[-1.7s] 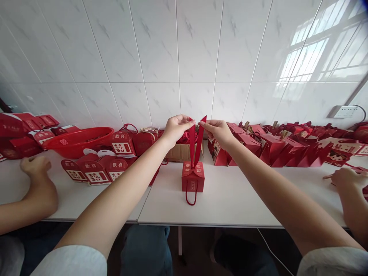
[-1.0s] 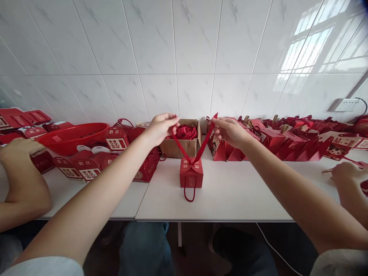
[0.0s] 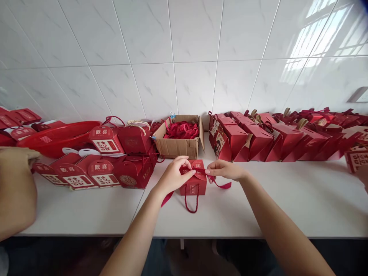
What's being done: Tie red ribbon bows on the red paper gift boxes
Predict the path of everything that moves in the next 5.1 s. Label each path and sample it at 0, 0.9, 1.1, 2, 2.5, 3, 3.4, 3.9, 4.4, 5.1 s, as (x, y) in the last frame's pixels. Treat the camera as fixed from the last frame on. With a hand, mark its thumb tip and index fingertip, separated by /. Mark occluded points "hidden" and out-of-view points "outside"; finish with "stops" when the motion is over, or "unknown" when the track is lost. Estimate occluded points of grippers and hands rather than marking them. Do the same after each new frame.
red satin ribbon: (198, 172) (200, 163) (199, 163) (199, 169) (193, 166) (200, 161) (195, 164) (198, 163) (200, 163) (197, 165)
left hand: (195, 170)/(191, 171) (204, 162)/(202, 165) (202, 161)/(200, 164) (189, 170)/(183, 175) (187, 166)/(181, 178) (210, 147)/(213, 149) (191, 148)/(193, 155) (200, 164)/(200, 165) (200, 162)/(200, 164) (198, 168)/(197, 167)
right hand: (205, 170)/(210, 181) (203, 169)/(204, 164) (202, 167)/(202, 165) (200, 168)/(198, 172) (197, 168)/(194, 169) (199, 170)/(197, 174) (198, 169)/(195, 171) (200, 168)/(197, 174) (200, 167)/(197, 174) (201, 169)/(199, 166)

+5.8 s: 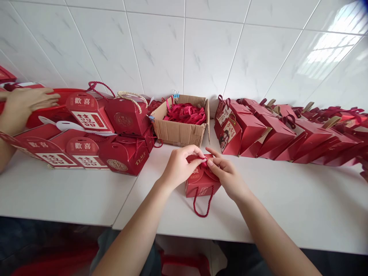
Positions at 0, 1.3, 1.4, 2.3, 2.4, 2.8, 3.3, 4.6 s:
red gift box with red cord handle: (202, 180) (196, 184) (195, 184) (194, 183) (194, 183) (195, 183) stops
red satin ribbon: (205, 162) (202, 171) (203, 171) (203, 178) (203, 179) (206, 179) stops
left hand: (203, 158)/(205, 160) (196, 165)/(200, 169) (196, 165)/(201, 169) (192, 162)/(200, 163) (191, 162)/(200, 163) (194, 165)/(195, 169) (196, 163)/(196, 167) (197, 163)/(194, 173)
right hand: (206, 160)/(207, 173) (216, 176)/(217, 179) (216, 173)/(224, 178) (215, 169)/(191, 179) (216, 170)/(191, 180) (213, 169)/(191, 181) (210, 168)/(192, 178) (212, 173)/(194, 181)

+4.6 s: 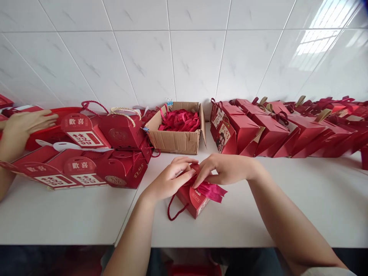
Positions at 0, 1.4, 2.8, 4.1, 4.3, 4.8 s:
red satin ribbon: (206, 188) (203, 185) (203, 184) (202, 181) stops
left hand: (194, 172)/(192, 182) (199, 179)/(183, 180) stops
right hand: (209, 180)/(192, 191) (206, 174)/(201, 174) (203, 170)/(204, 172) (209, 167)/(206, 167) (210, 168)/(206, 165) (206, 171)/(199, 167)

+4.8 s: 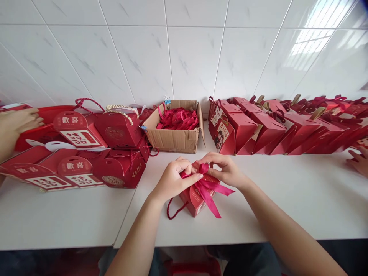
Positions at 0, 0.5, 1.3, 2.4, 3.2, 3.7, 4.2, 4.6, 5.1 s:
left hand: (201, 176)/(182, 177) (201, 177)/(183, 178) (200, 178)/(183, 179) (196, 167)/(193, 181) (188, 178)/(191, 183) (186, 175)/(189, 181) (185, 173)/(187, 180) (194, 171)/(189, 181) (194, 164)/(195, 181)
right hand: (205, 169)/(199, 165) (212, 168)/(206, 165) (209, 165)/(207, 162) (211, 171)/(206, 164) (198, 180)/(197, 178) (197, 180)/(197, 180) (198, 179)/(197, 180) (199, 179)/(198, 178) (213, 167)/(207, 161)

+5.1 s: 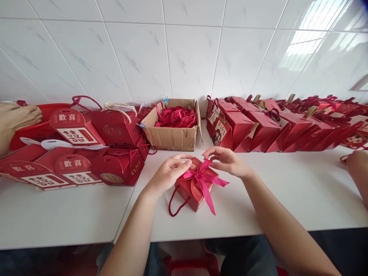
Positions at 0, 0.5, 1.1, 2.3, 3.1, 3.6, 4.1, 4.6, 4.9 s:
left hand: (193, 161)/(193, 177) (189, 158)/(189, 175) (192, 166)/(187, 177) (192, 160)/(187, 176) (193, 159)/(198, 171) (186, 155)/(185, 174) (166, 145)/(175, 156) (172, 161)/(177, 164) (178, 200)/(190, 169)
right hand: (211, 164)/(205, 158) (210, 165)/(203, 159) (196, 175)/(196, 178) (208, 162)/(198, 161) (206, 160)/(204, 158) (209, 167)/(203, 159) (219, 158)/(212, 155) (226, 213)/(216, 222) (205, 220)/(206, 235)

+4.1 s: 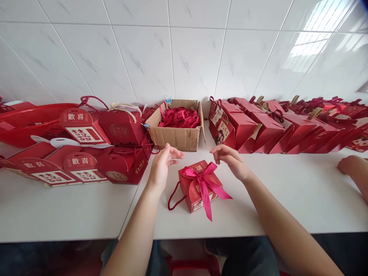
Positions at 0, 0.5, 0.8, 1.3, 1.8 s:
left hand: (170, 144)/(179, 156) (176, 160)/(180, 163) (182, 199)/(193, 169) (186, 201)/(196, 169) (189, 200)/(196, 179)
right hand: (222, 158)/(215, 155) (229, 213)/(219, 221) (208, 218)/(209, 234) (182, 249)/(185, 259) (211, 224)/(214, 213)

